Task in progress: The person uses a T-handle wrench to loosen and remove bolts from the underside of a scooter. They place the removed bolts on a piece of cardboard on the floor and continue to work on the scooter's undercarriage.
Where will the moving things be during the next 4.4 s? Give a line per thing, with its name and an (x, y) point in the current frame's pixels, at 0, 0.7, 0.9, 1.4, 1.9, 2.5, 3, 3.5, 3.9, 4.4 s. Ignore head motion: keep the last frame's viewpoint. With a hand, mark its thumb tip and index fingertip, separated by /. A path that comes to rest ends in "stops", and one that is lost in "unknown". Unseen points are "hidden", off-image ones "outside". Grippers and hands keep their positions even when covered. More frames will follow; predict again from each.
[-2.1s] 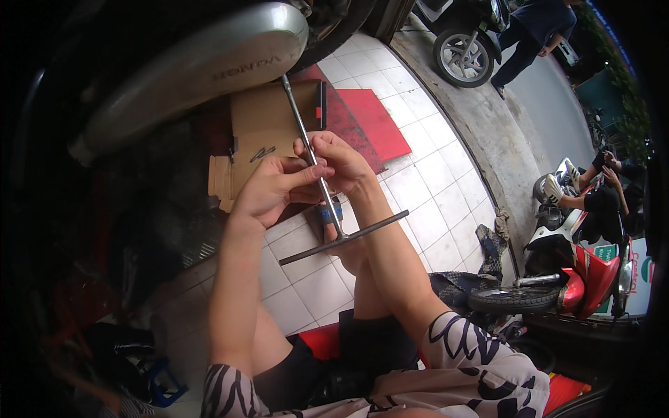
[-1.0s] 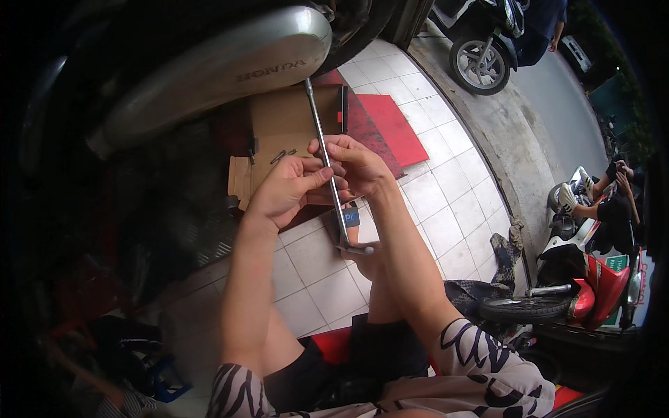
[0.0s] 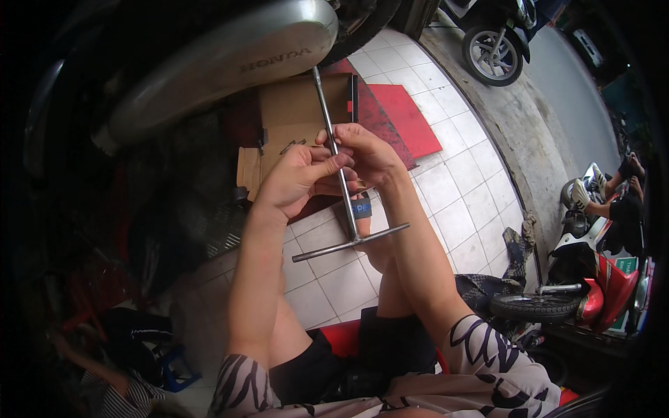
metal T-handle socket wrench: (338, 163) (338, 163) (338, 163) (338, 163) (335, 163) (334, 163) (332, 164) (326, 165) (329, 165) (338, 202)
left hand: (342, 155)/(351, 162) (340, 154)/(352, 158) (335, 152)/(350, 156) (342, 156)/(350, 157) (337, 154)/(344, 158) (337, 148)/(349, 154) (330, 143)/(350, 149) (326, 137)/(349, 141) (330, 142)/(350, 142) (341, 187)/(345, 191)
right hand: (334, 128)/(324, 141) (336, 126)/(320, 138) (337, 128)/(320, 139) (331, 123)/(327, 139) (331, 122)/(321, 137) (333, 121)/(324, 139) (332, 117)/(319, 133) (324, 114)/(312, 128) (328, 115)/(311, 126) (341, 79)/(323, 86)

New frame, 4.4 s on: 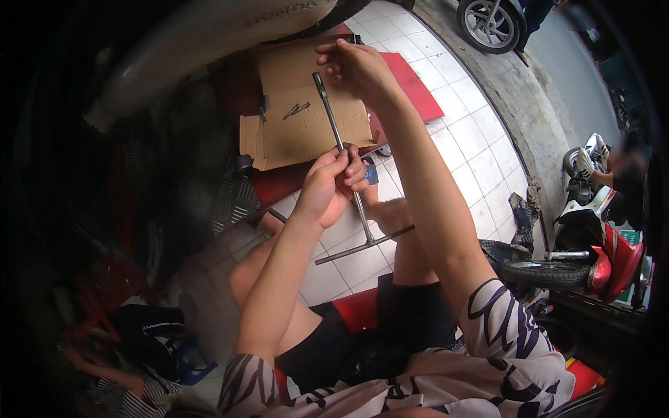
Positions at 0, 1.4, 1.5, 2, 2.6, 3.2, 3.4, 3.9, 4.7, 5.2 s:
metal T-handle socket wrench: (347, 167) (328, 156) (334, 150) (401, 135) (401, 62) (414, 44) (405, 41) (411, 33) (422, 43) (421, 42)
left hand: (349, 151)/(354, 155) (326, 133)/(332, 135) (330, 128)/(334, 131) (401, 112)/(420, 117) (395, 43)/(410, 58) (420, 42)/(439, 57) (412, 39)/(435, 51) (427, 49)/(443, 53) (435, 49)/(444, 54) (429, 45)/(444, 47)
right hand: (340, 41)/(321, 50) (343, 108)/(340, 114) (375, 129)/(364, 133) (409, 196)/(388, 198) (413, 111)/(403, 129) (470, 92)/(450, 100) (454, 91)/(430, 105) (471, 84)/(463, 95) (505, 161)/(500, 122) (472, 177)/(483, 125)

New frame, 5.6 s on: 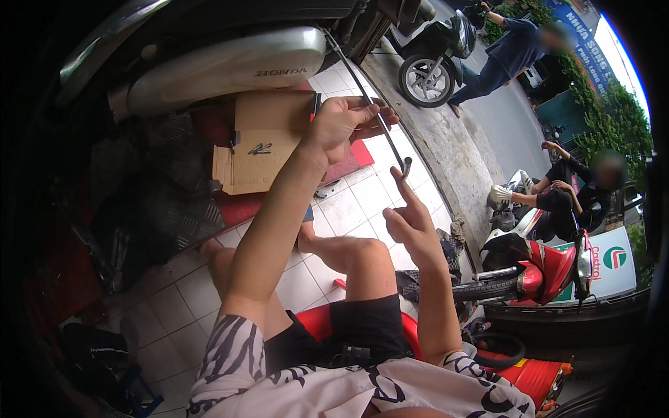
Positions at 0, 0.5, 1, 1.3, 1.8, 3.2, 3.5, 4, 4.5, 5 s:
metal T-handle socket wrench: (373, 108) (373, 108) (364, 110) (363, 113) (364, 116) (372, 124) (370, 120) (369, 118) (371, 119) (390, 110)
left hand: (377, 107)/(387, 109) (372, 101)/(383, 104) (363, 100)/(374, 99) (363, 101)/(371, 100) (361, 101)/(372, 99) (370, 105)/(377, 106) (367, 101)/(375, 101) (366, 100)/(375, 99) (369, 95)/(377, 101) (391, 103)/(395, 115)
right hand: (387, 213)/(395, 171) (406, 204)/(427, 156) (361, 232)/(366, 178) (358, 237)/(355, 191) (376, 228)/(378, 174) (388, 198)/(387, 182) (389, 192)/(388, 177) (389, 190)/(387, 175) (393, 185)/(386, 173) (417, 175)/(423, 142)

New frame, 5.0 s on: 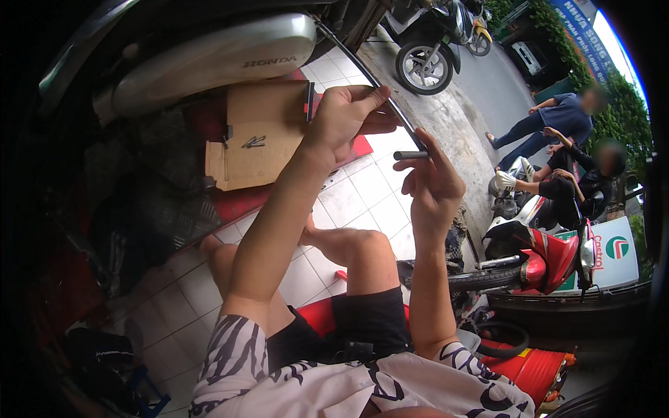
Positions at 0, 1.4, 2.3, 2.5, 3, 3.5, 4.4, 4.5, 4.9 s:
metal T-handle socket wrench: (386, 96) (307, 202) (285, 197) (278, 196) (282, 186) (272, 137) (290, 106) (298, 102) (266, 120)
left hand: (387, 89)/(391, 101) (318, 189)/(320, 202) (293, 181)/(297, 193) (284, 177)/(290, 188) (277, 171)/(297, 174) (275, 151)/(292, 114) (280, 163)/(304, 129) (291, 170)/(314, 137) (277, 167)/(297, 167)
right hand: (416, 164)/(421, 129) (362, 77)/(348, 77) (310, 134)/(311, 142) (297, 147)/(290, 150) (297, 249)/(293, 218) (337, 237)/(305, 182) (430, 133)/(294, 122) (435, 143)/(313, 119) (256, 233)/(299, 143)

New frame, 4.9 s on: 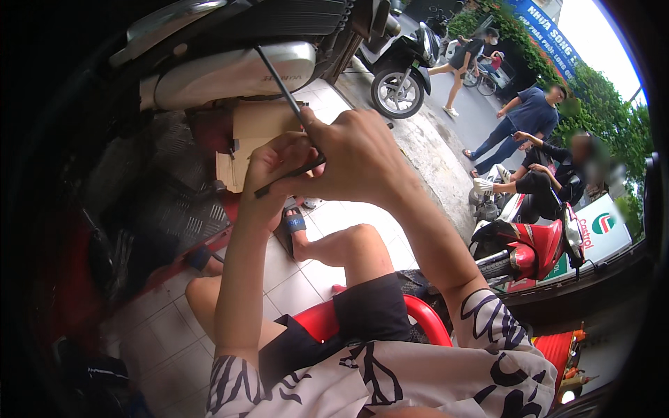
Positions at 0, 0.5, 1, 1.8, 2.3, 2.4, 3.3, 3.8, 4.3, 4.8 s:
metal T-handle socket wrench: (297, 109) (312, 107) (320, 106) (316, 106) (307, 108) (307, 107) (302, 112) stops
left hand: (304, 140)/(315, 146) (327, 125)/(337, 136) (334, 118)/(343, 122) (323, 115)/(334, 114) (311, 111)/(321, 105) (310, 111)/(320, 106) (311, 110)/(318, 108) (312, 110)/(320, 104) (310, 110)/(318, 105) (307, 107)/(316, 100)
right hand: (286, 191)/(317, 128) (315, 164)/(330, 123) (429, 138)/(413, 112) (349, 193)/(358, 152) (332, 215)/(339, 150) (322, 231)/(318, 176) (330, 225)/(331, 160) (307, 258)/(297, 192) (320, 224)/(317, 174) (331, 204)/(335, 164)

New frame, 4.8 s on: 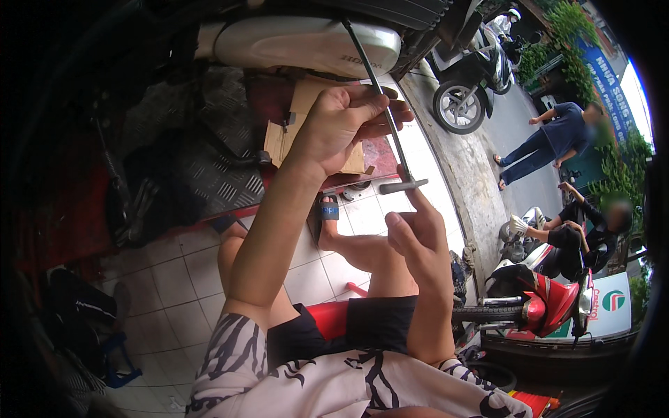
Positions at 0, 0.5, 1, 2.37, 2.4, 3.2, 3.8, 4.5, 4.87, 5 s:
metal T-handle socket wrench: (384, 107) (383, 108) (374, 107) (380, 115) (377, 110) (386, 115) (365, 112) (343, 134) (354, 139) (358, 141)
left hand: (386, 100)/(397, 95) (381, 97)/(392, 98) (376, 92)/(388, 95) (375, 96)/(387, 96) (375, 96)/(386, 95) (382, 95)/(396, 98) (357, 80)/(374, 83) (343, 147)/(338, 142) (329, 32)/(310, 20) (327, 20)/(303, 13)
right hand: (388, 215)/(400, 170) (376, 248)/(399, 168) (376, 237)/(386, 181) (368, 235)/(393, 173) (366, 233)/(392, 174) (396, 226)/(399, 182) (361, 243)/(361, 185) (328, 181)/(321, 206) (355, 176)/(344, 208) (360, 175)/(347, 207)

